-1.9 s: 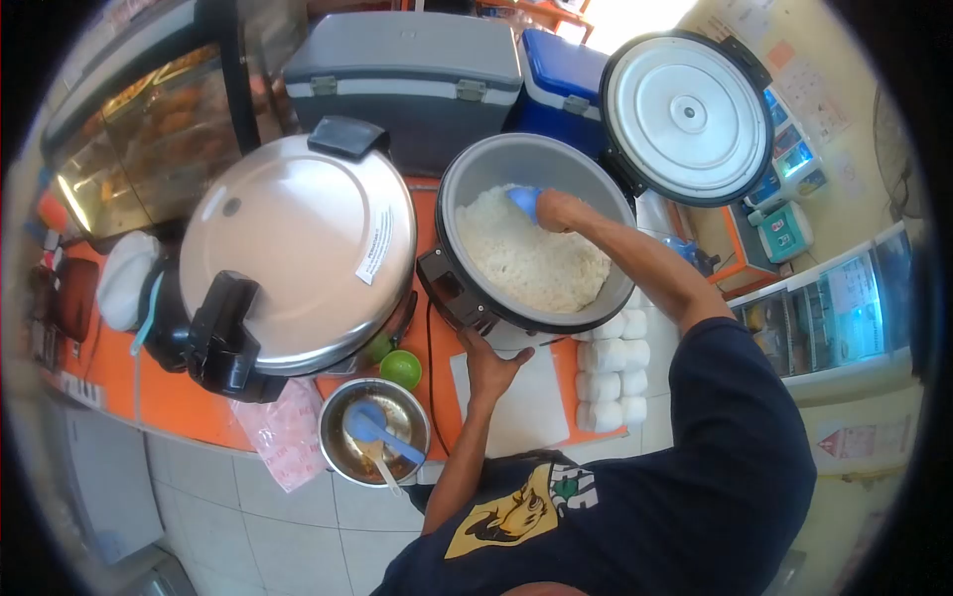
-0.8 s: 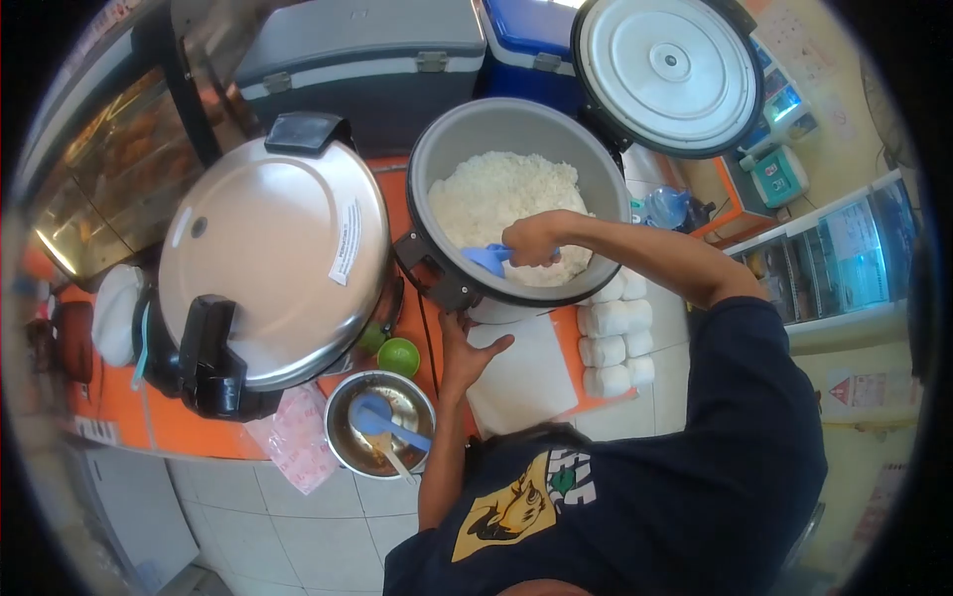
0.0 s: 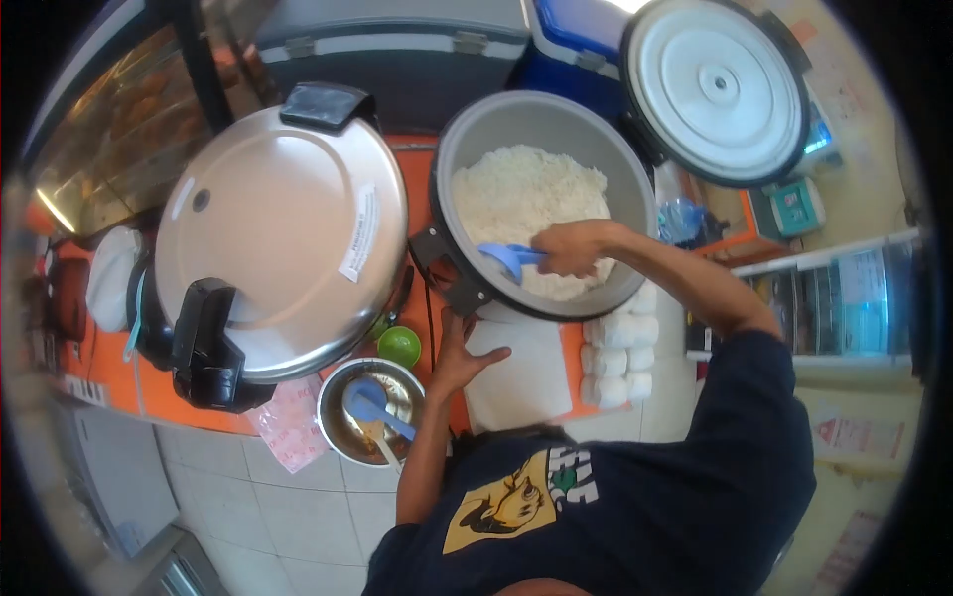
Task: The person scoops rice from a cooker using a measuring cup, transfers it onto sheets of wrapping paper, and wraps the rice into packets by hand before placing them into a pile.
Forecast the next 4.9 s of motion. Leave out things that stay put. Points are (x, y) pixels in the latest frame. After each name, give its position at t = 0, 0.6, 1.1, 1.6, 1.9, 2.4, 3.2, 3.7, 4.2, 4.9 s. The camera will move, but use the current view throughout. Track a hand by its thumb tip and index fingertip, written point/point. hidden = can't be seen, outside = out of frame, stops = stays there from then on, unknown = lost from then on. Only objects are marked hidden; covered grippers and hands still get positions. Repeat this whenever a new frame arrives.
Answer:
blue measuring cup with handle: (508, 259) (517, 259) (525, 259) (618, 276) (594, 385) (524, 375) (464, 357) (435, 356) stops
round portion of rice: hidden hidden (512, 265) (606, 262) (589, 374) (559, 372) (523, 370) stops
left hand: (508, 350)/(468, 297) (508, 348)/(468, 292) (508, 349)/(473, 292) (493, 402)/(484, 371) (495, 416)/(492, 380) (495, 418)/(489, 381) (483, 434)/(475, 427) (505, 346)/(499, 329) (502, 360)/(498, 349) (480, 344)/(485, 330)
right hand: (548, 264)/(561, 265) (556, 273)/(564, 265) (573, 270)/(577, 263) (649, 319)/(640, 319) (604, 418)/(593, 409) (534, 405)/(542, 400) (478, 389)/(489, 382) (548, 334)/(542, 325) (550, 341)/(552, 332) (541, 335)/(542, 333)

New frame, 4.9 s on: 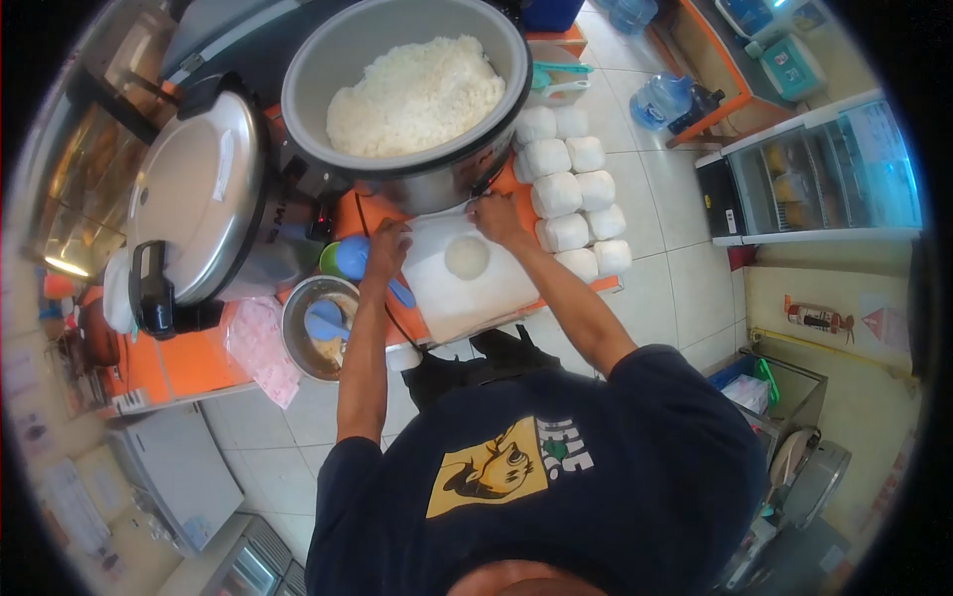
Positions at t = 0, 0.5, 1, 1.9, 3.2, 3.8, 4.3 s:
left hand: (409, 240)/(409, 225) (425, 255)/(436, 243) (440, 275)/(466, 249) (467, 291)/(465, 289) (419, 288)/(430, 263) (431, 296)/(439, 279) (456, 283)/(465, 270)
right hand: (472, 216)/(474, 214) (483, 241)/(472, 235) (486, 266)/(475, 250) (496, 298)/(493, 286) (492, 277)/(482, 273) (492, 284)/(483, 279) (490, 289)/(485, 284)

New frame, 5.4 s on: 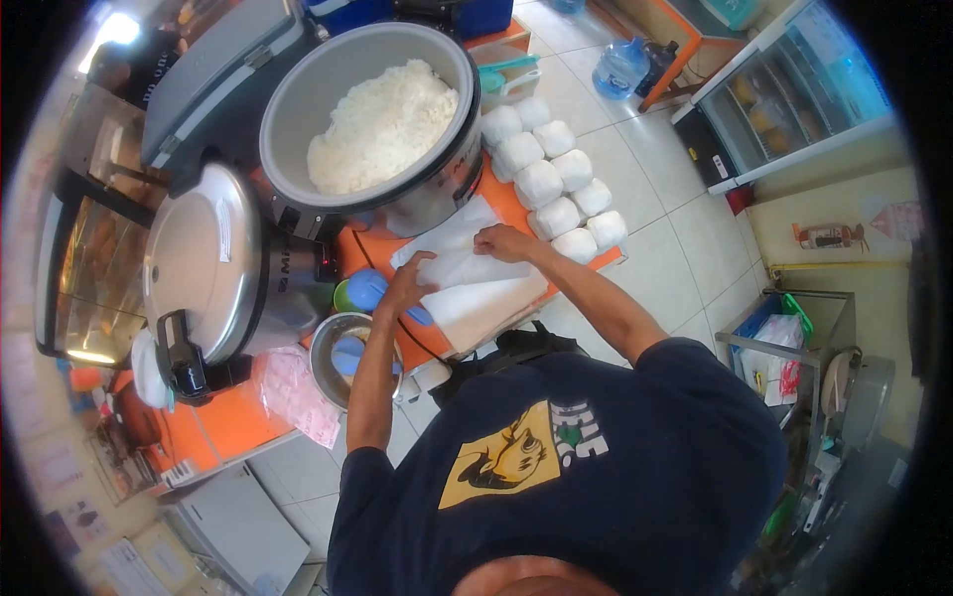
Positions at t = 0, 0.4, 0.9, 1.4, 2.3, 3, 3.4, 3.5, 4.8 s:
left hand: (439, 285)/(435, 255) (426, 263)/(412, 248) (473, 271)/(468, 250) (447, 268)/(441, 250) (443, 283)/(445, 267) (448, 288)/(446, 274) (441, 268)/(440, 259) (444, 268)/(440, 260) (454, 301)/(451, 289)
right hand: (476, 248)/(480, 245) (474, 248)/(478, 246) (468, 277)/(472, 249) (493, 266)/(495, 248) (491, 248)/(493, 242) (498, 262)/(498, 252) (495, 245)/(496, 241) (495, 245)/(496, 241) (504, 282)/(498, 269)

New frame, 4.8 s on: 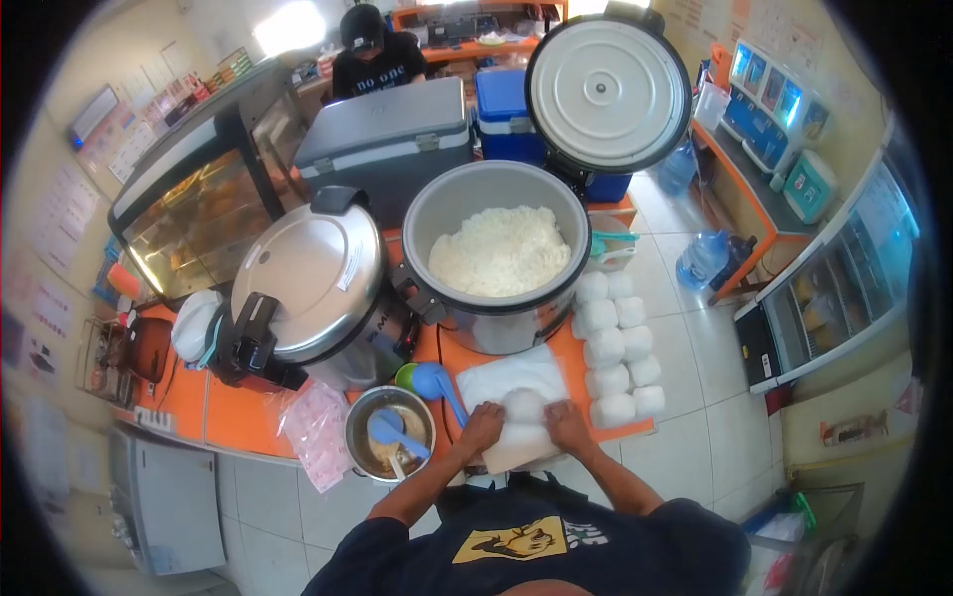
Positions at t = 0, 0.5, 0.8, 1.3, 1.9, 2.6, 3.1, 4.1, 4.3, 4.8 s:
white wrapping paper sheet: (523, 407) (525, 407) (525, 409) (524, 406) (525, 406) (526, 398) (527, 382) (541, 375) (552, 374) (592, 386)
left hand: (500, 420)/(501, 409) (499, 415)/(504, 406) (495, 416)/(506, 408) (500, 408)/(502, 402) (506, 399)/(493, 394) (515, 397)/(511, 389) (519, 377)/(525, 374) (522, 366)/(545, 362) (536, 369)/(554, 366) (573, 372)/(596, 373)
right hand: (549, 418)/(548, 406) (556, 419)/(550, 411) (557, 420)/(550, 412) (555, 406)/(550, 404) (551, 395)/(553, 392) (529, 392)/(547, 395) (528, 383)/(545, 369) (562, 366)/(552, 367) (562, 374)/(563, 371) (589, 387)/(600, 379)

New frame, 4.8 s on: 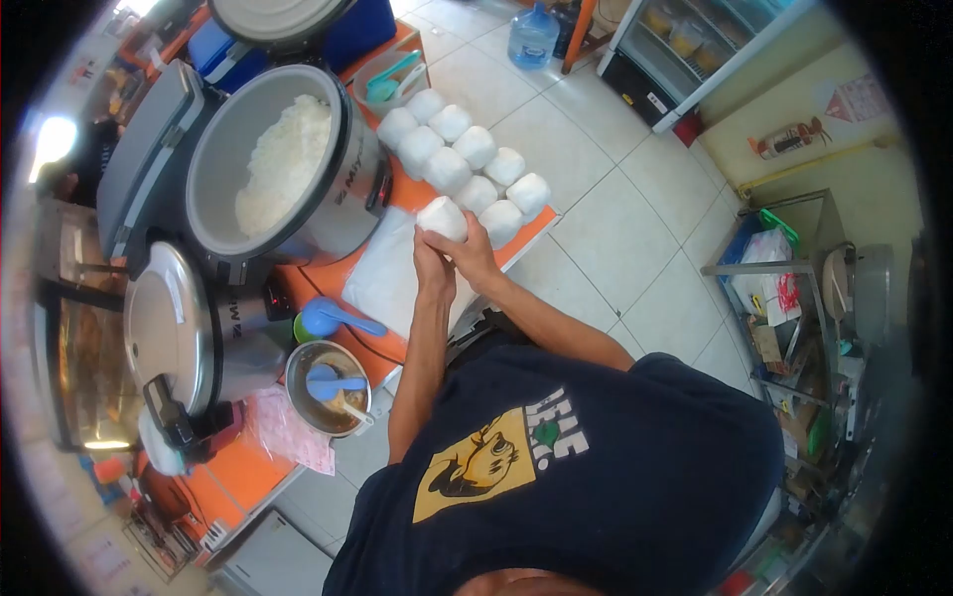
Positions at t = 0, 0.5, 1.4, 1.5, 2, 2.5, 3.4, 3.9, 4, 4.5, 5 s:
blue measuring cup with handle: (328, 317) (328, 317) (328, 317) (328, 317) (326, 316) (326, 297) (283, 207) (298, 172) (316, 191) (279, 208) (295, 219)
white wrapping paper sheet: (442, 221) (477, 220) (473, 188) (473, 190) stops
left hand: (411, 222)/(439, 205) (451, 224)/(468, 210) (463, 199)/(450, 193) (449, 212)/(435, 203) (356, 315)/(343, 322) (306, 353)/(317, 335) (316, 234)/(274, 245) (322, 235)/(273, 255) (314, 233)/(269, 254) stops
right hand: (429, 228)/(444, 209) (464, 220)/(479, 205) (475, 196)/(480, 160) (475, 197)/(482, 158) (377, 262)/(377, 252) (324, 298)/(302, 275) (262, 196)/(274, 189) (283, 155)/(285, 150) (301, 174)/(308, 168) (260, 188)/(254, 187) (286, 205)/(298, 197)

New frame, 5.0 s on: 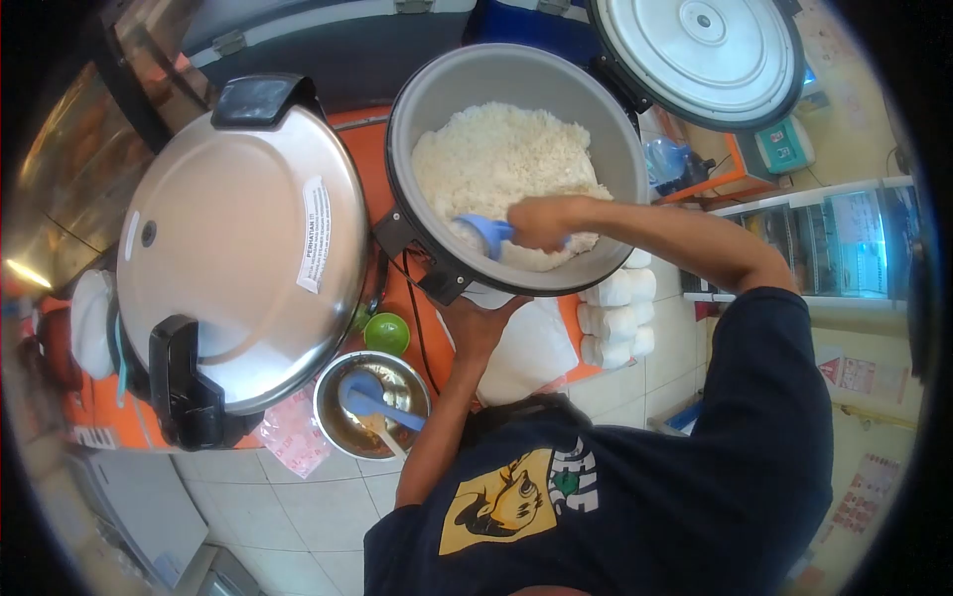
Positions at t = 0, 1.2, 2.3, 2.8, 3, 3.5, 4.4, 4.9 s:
blue measuring cup with handle: (482, 234) (492, 237) (542, 210) (560, 354) (536, 343) (515, 342) (417, 301) (417, 301)
round portion of rice: (466, 238) hidden (524, 203) (554, 345) hidden hidden (514, 341) (514, 341)
left hand: (528, 291)/(456, 261) (527, 295)/(449, 254) (494, 352)/(457, 319) (492, 390)/(480, 349) (493, 393)/(482, 352) (495, 395)/(481, 354) (479, 325)/(474, 311) (489, 317)/(480, 294)
right hand: (525, 238)/(543, 242) (531, 235)/(537, 227) (584, 243)/(588, 246) (571, 381)/(560, 379) (554, 361)/(562, 349) (537, 364)/(543, 359) (544, 304)/(536, 291) (541, 298)/(546, 287)

